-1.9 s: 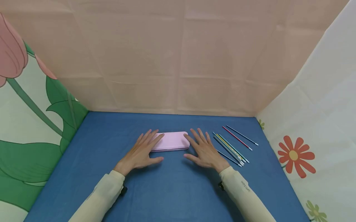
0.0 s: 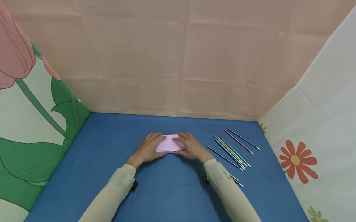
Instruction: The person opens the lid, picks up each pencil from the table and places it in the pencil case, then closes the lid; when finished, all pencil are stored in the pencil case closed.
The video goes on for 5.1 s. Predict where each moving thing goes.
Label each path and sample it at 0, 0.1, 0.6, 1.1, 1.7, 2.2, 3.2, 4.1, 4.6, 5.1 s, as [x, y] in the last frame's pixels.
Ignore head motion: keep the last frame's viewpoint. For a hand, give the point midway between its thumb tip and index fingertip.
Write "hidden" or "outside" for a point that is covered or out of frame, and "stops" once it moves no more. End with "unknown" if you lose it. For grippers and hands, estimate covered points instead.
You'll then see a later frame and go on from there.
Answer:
left hand: [164, 145] [164, 145] [164, 146] [164, 145] [164, 145] [154, 145] [154, 144] [152, 139] [152, 139] [152, 142]
right hand: [172, 146] [172, 146] [172, 145] [173, 145] [173, 145] [172, 145] [180, 140] [184, 126] [183, 130] [179, 139]

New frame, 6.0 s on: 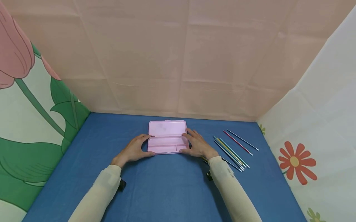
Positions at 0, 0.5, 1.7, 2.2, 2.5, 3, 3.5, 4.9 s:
blue pencil: [210, 167] [210, 167] [210, 167] [210, 167] [214, 172] [214, 177] [208, 170] [173, 143]
right hand: [178, 143] [185, 141] [217, 168] [217, 175] [218, 175] [218, 177] [212, 169] [176, 142]

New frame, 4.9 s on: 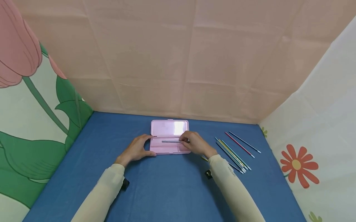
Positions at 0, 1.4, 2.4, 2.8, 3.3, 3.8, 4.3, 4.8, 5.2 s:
blue pencil: [178, 142] [166, 145] hidden hidden hidden hidden hidden hidden hidden
yellow pencil: [205, 158] [205, 158] [205, 158] [205, 158] [205, 158] [205, 158] [205, 158] [227, 171] [227, 171]
right hand: [178, 142] [167, 144] [170, 143] [180, 146] [202, 156] [218, 166] [221, 172] stops

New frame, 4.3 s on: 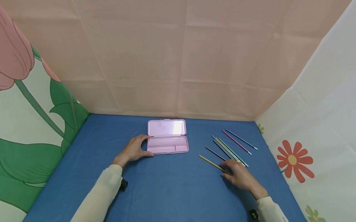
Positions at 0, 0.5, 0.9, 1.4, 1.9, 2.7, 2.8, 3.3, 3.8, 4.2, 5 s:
yellow pencil: [216, 166] [217, 168] [216, 168] [209, 158] [195, 149] [178, 142] [176, 142] [170, 143] [167, 144] stops
right hand: [218, 170] [219, 171] [219, 170] [212, 160] [200, 152] [182, 142] [181, 142] [174, 142] [170, 142] stops

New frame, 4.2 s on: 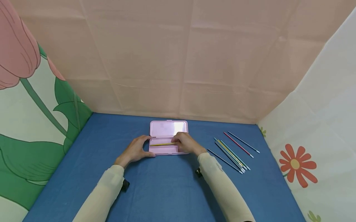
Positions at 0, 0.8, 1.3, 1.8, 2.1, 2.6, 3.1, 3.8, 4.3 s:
right hand: [171, 143] [171, 143] [177, 141] [193, 147] [205, 151] [217, 159] [224, 164] stops

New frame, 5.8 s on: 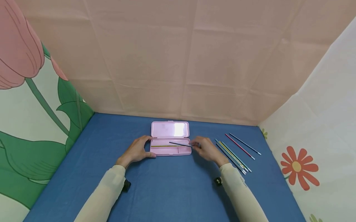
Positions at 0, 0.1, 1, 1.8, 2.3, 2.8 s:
blue pencil: [187, 146] [185, 144] [170, 144] stops
right hand: [189, 146] [186, 145] [172, 143] [170, 143] [170, 142] [175, 142]

